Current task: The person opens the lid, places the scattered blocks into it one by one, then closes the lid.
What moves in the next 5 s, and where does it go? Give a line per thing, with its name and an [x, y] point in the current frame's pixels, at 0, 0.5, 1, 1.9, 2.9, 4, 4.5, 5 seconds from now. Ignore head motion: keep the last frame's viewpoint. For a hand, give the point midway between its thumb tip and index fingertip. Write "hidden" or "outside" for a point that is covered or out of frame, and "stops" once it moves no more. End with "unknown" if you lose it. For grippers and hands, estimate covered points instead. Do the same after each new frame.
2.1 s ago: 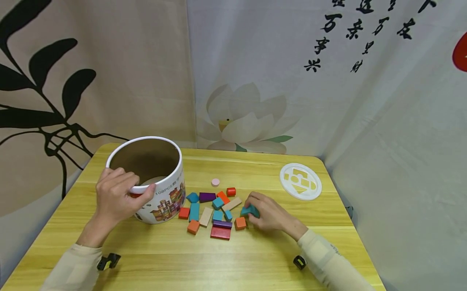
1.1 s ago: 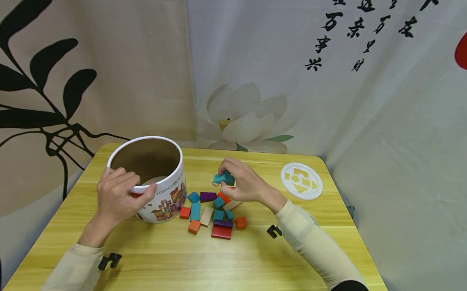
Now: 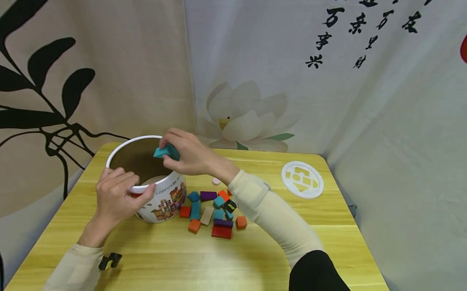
teal arch-shaped block: [166, 152] [153, 153] [154, 174] hidden hidden hidden hidden hidden
right hand: [160, 154] [148, 154] [141, 157] [155, 153] [220, 180] [224, 190] stops

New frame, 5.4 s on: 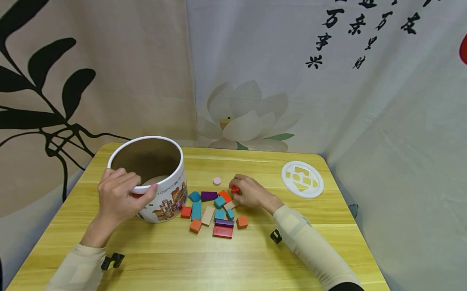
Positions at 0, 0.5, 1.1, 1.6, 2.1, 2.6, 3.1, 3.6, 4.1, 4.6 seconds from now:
small red cylinder block: [236, 189] [234, 181] [225, 172] [209, 160] [186, 152] [162, 151] [150, 155] hidden hidden hidden
right hand: [229, 192] [227, 183] [218, 174] [202, 162] [178, 154] [155, 155] [142, 158] [137, 156] [132, 155] [139, 156]

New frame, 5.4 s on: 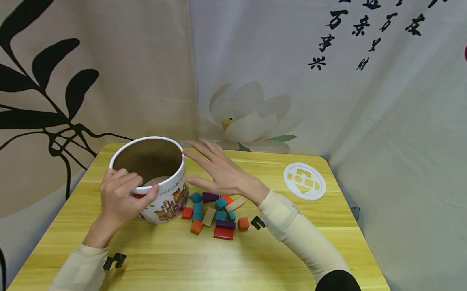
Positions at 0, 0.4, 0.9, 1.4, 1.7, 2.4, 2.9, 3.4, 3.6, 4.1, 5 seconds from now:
orange cube block: [244, 224] [244, 224] [244, 224] [244, 224] [245, 224] [248, 225] [250, 217] [249, 207] [248, 200] [236, 183] [197, 158]
right hand: [185, 166] [210, 180] [229, 207] [234, 220] [236, 224] [241, 227] [244, 222] [241, 211] [240, 203] [228, 186] [189, 160]

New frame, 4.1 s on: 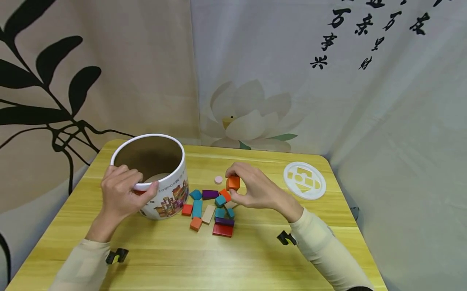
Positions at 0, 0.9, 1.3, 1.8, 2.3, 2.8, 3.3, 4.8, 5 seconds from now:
orange cube block: [233, 183] [196, 156] [172, 148] [142, 142] [137, 150] [161, 177] stops
right hand: [227, 185] [188, 159] [163, 149] [134, 144] [127, 148] [122, 146] [137, 152] [219, 181] [225, 186]

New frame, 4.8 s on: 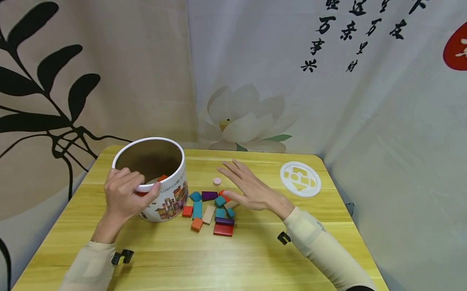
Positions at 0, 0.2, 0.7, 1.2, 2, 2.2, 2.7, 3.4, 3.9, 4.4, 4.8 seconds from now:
long plain wooden block: [232, 205] [232, 205] [232, 205] [232, 204] [234, 205] [236, 205] [241, 205] [242, 194] [233, 182] [219, 174] [204, 168]
right hand: [218, 180] [224, 185] [229, 195] [230, 204] [233, 206] [235, 207] [241, 206] [241, 197] [233, 184] [217, 178] [203, 171]

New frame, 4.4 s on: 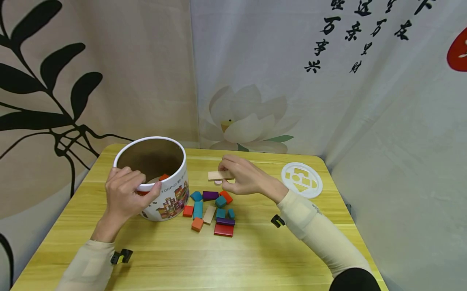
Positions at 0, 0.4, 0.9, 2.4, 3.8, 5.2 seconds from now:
long plain wooden block: [220, 175] [205, 169] [187, 157] hidden hidden hidden
right hand: [219, 178] [204, 171] [186, 160] [144, 150] [217, 172] [216, 206]

